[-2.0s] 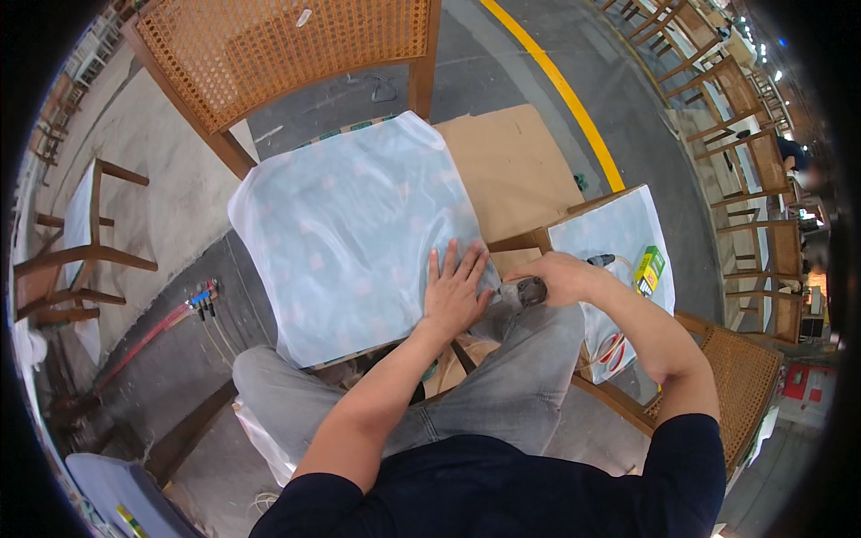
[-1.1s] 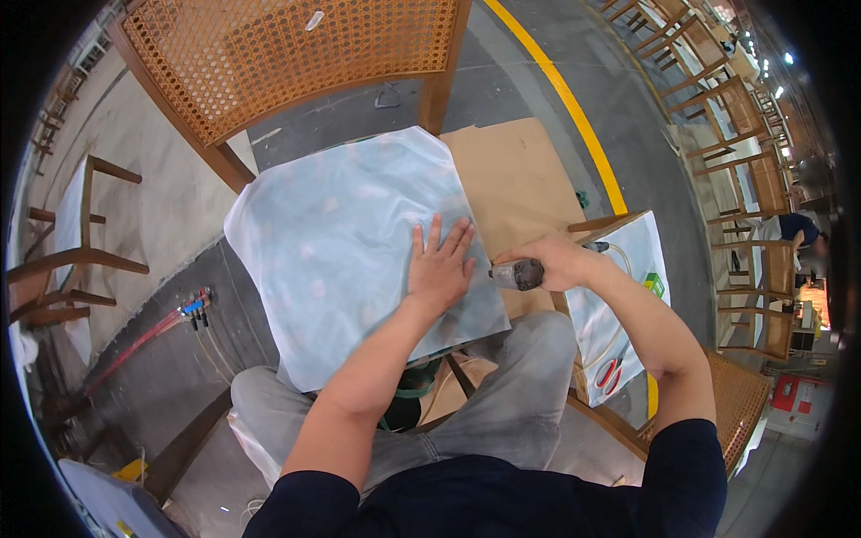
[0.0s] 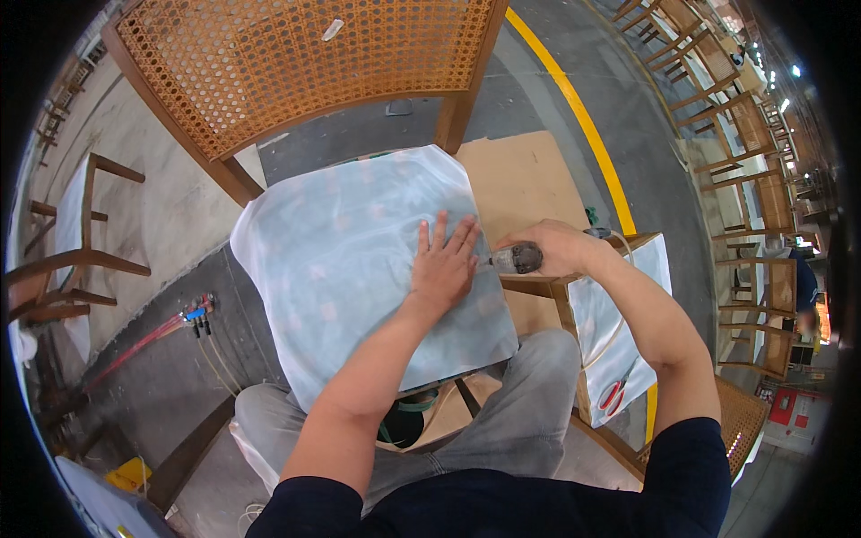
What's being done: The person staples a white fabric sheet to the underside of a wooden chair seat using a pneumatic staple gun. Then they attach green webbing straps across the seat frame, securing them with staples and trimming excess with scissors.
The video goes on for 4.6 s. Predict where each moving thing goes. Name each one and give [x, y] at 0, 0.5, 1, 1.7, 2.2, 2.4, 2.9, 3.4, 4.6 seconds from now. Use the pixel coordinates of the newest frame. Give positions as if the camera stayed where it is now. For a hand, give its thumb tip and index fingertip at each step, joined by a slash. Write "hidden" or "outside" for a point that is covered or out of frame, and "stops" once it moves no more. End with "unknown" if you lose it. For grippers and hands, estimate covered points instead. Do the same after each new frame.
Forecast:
white fabric sheet: [373, 272] [370, 268] [373, 271] [367, 270] [372, 256] [373, 256] [367, 260] [406, 267] [366, 266]
gray pneumatic staple gun: [522, 257] [524, 219] [509, 217] [497, 178] [496, 161] [490, 153] [479, 148] [616, 272] [613, 409]
left hand: [475, 257]/[475, 223] [460, 220]/[465, 188] [462, 221]/[466, 189] [447, 203]/[453, 171] [447, 194]/[451, 164] [446, 193]/[450, 163] [444, 194]/[443, 162] [346, 206]/[341, 190] [303, 364]/[254, 341]
right hand: [523, 272]/[500, 248] [530, 236]/[500, 207] [518, 234]/[485, 208] [505, 198]/[471, 170] [502, 185]/[484, 157] [492, 178]/[484, 159] [483, 174]/[470, 148] [600, 285]/[603, 258] [599, 413]/[600, 395]

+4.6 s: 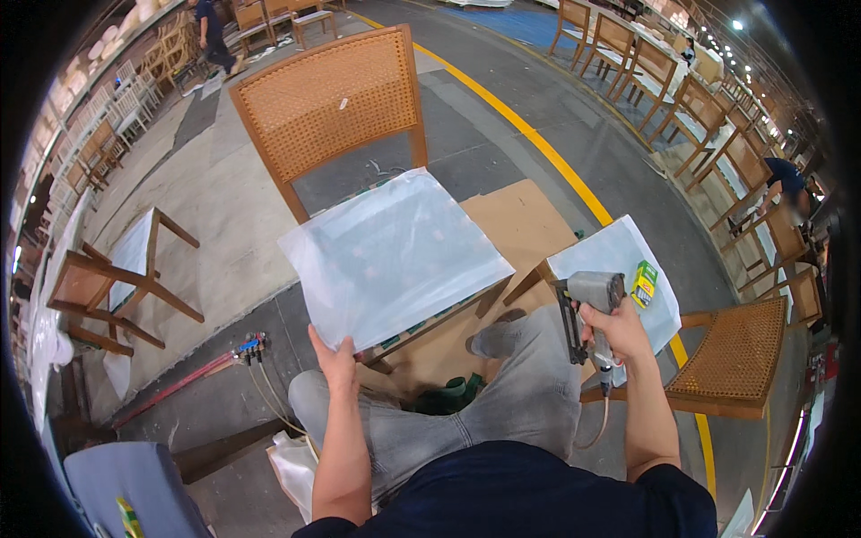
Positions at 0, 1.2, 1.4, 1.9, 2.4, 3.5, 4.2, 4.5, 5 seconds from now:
wooden chair with cane backrest: [339, 121] [339, 121] [339, 121] [339, 121] [339, 121] [339, 121] [339, 121] [335, 123] [277, 157]
white fabric sheet: [393, 258] [398, 268] [400, 267] [400, 264] [404, 265] [403, 267] [391, 259] [402, 265] [399, 278]
gray pneumatic staple gun: [593, 307] [503, 281] [498, 287] [475, 297] [444, 312] [546, 263] [597, 293] stops
left hand: [347, 337]/[308, 324] [345, 358]/[319, 350] [349, 355]/[326, 348] [351, 356]/[331, 349] [350, 361]/[331, 354] [358, 362]/[346, 346] [319, 295]/[300, 294] [340, 284]/[341, 301] [364, 323]/[362, 333]
right hand: [578, 307]/[579, 302] [488, 286]/[498, 290] [485, 292]/[494, 296] [463, 306]/[472, 308] [439, 318]/[445, 321] [543, 263]/[545, 267] [599, 276]/[597, 285] [502, 285]/[501, 296] [481, 256]/[477, 269]

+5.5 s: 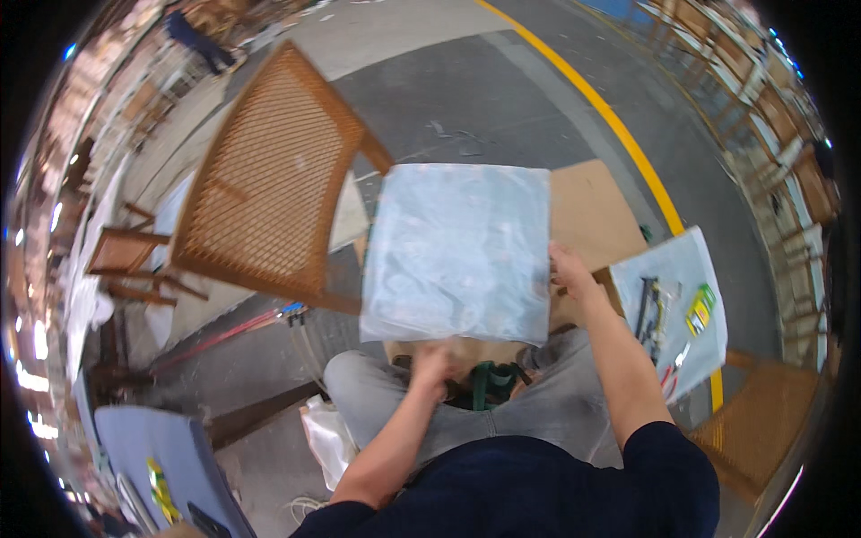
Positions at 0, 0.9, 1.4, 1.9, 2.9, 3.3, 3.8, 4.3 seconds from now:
white fabric sheet: [460, 253] [464, 254] [469, 244] [473, 232] [471, 240] [467, 239] [472, 238] [478, 241]
left hand: [446, 334]/[440, 338] [376, 308]/[372, 319] [365, 299]/[363, 309] [351, 277]/[363, 282] [495, 329]/[502, 339] [514, 314]/[514, 324] [513, 316]/[515, 325] [538, 342]/[542, 324]
right hand: [547, 240]/[544, 246] [540, 316]/[541, 321] [552, 301]/[550, 306] [568, 284]/[565, 295] [547, 325]/[556, 316] [547, 321]/[550, 321] [546, 320]/[547, 329] [543, 329]/[544, 332]

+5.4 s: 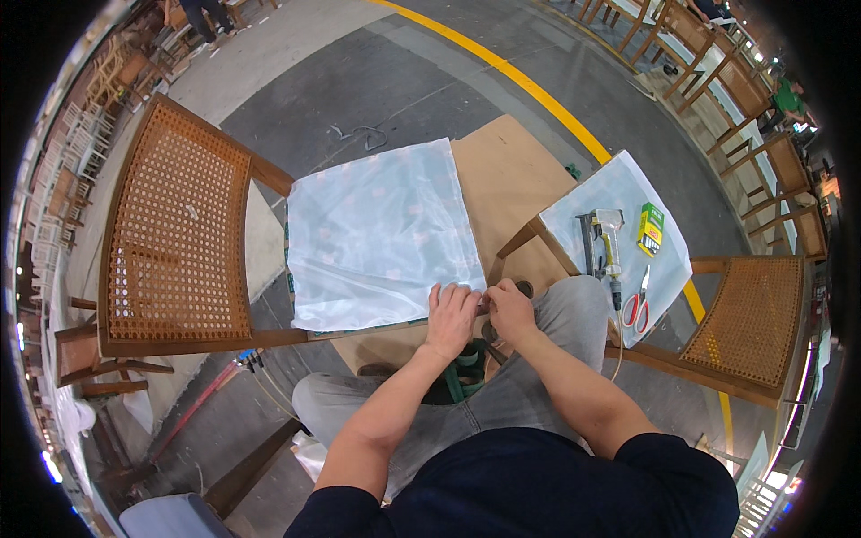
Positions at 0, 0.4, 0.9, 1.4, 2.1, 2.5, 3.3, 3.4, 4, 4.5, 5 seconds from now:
wooden chair with cane backrest: [188, 237] [188, 237] [188, 237] [188, 237] [188, 237] [188, 237] [189, 250] [189, 230] [218, 168] [227, 160] [227, 160]
white fabric sheet: [382, 238] [380, 238] [383, 241] [379, 241] [381, 243] [384, 241] [382, 251] [381, 259] [379, 261] [382, 261] [371, 261]
gray pneumatic staple gun: [603, 241] [603, 241] [603, 241] [606, 223] [504, 293] [500, 270] [548, 268] [551, 271] [520, 279] [459, 320] [375, 341]
left hand: [475, 306]/[478, 296] [472, 314]/[476, 303] [472, 333]/[481, 306] [470, 336]/[480, 308] [477, 341]/[485, 307] [476, 340]/[486, 306] [348, 307]/[353, 323] [336, 310]/[337, 323] [296, 307]/[294, 324] [352, 323]/[352, 335] [351, 317]/[351, 329]
right hand: [490, 303]/[487, 300] [484, 306]/[483, 305] [602, 234]/[610, 229] [600, 228]/[605, 213] [517, 313]/[496, 288] [511, 289]/[491, 266] [546, 290]/[537, 254] [548, 292]/[540, 256] [520, 303]/[510, 263] [473, 340]/[449, 303] [399, 344]/[364, 331]

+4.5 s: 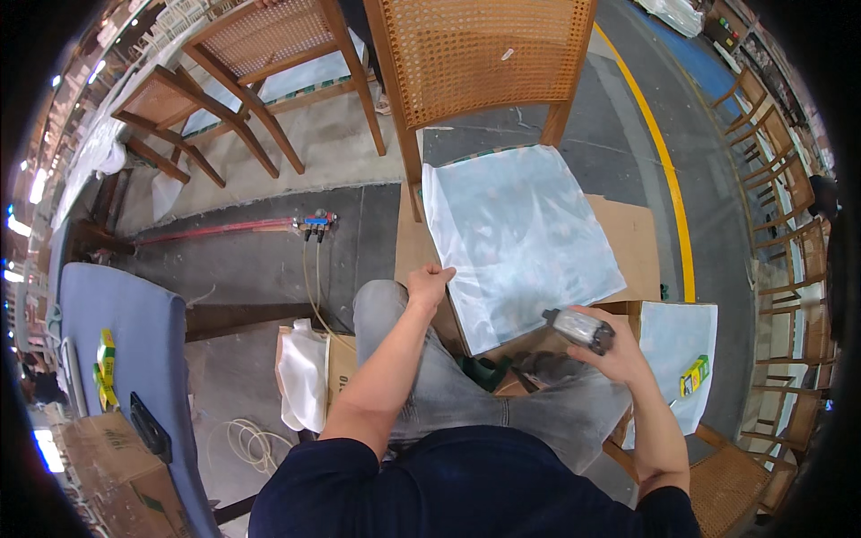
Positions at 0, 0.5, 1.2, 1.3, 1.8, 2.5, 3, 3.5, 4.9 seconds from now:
white fabric sheet: [521, 242] [515, 235] [513, 234] [519, 234] [514, 232] [515, 232] [511, 232] [513, 244] [495, 244]
gray pneumatic staple gun: [584, 330] [499, 297] [482, 296] [488, 297] [498, 255] [470, 240] [459, 245] [467, 199] [503, 210]
left hand: [456, 268]/[447, 278] [459, 263]/[450, 273] [459, 268]/[453, 274] [460, 258]/[454, 266] [448, 230]/[443, 239] [451, 231]/[447, 238] [444, 233]/[443, 238] [439, 196]/[433, 203] [428, 194]/[431, 196]
right hand: [571, 353]/[573, 312] [504, 314]/[482, 282] [493, 309]/[466, 287] [495, 311]/[471, 284] [500, 275]/[479, 244] [479, 265]/[455, 239] [469, 266]/[445, 243] [475, 223]/[452, 197] [487, 189]/[498, 177]

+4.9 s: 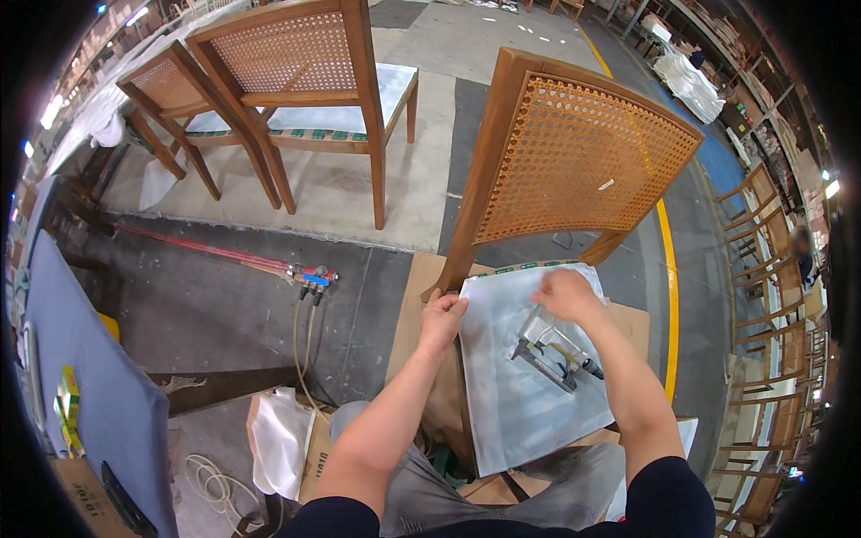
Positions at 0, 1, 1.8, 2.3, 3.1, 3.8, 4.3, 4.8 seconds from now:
wooden chair with cane backrest: [579, 172] [579, 172] [579, 172] [579, 172] [591, 171] [583, 172] [608, 177] [608, 177]
white fabric sheet: [527, 370] [537, 371] [541, 370] [551, 371] [543, 373] [545, 367] [562, 375] [562, 375]
gray pneumatic staple gun: [552, 347] [552, 347] [560, 342] [525, 304] [487, 294] [711, 491] [646, 479] [667, 491]
left hand: [468, 299]/[469, 300] [469, 301]/[464, 296] [466, 299]/[460, 297] [476, 299]/[463, 293] [470, 295]/[454, 292] [471, 305]/[468, 288] [423, 427]/[420, 400] [453, 420]/[441, 390]
right hand: [531, 307]/[544, 292] [481, 292]/[480, 289] [561, 350]/[567, 334] [519, 325]/[518, 294] [494, 317]/[488, 282] [717, 462]/[714, 462] [658, 461]/[648, 462] [679, 417]/[681, 415]

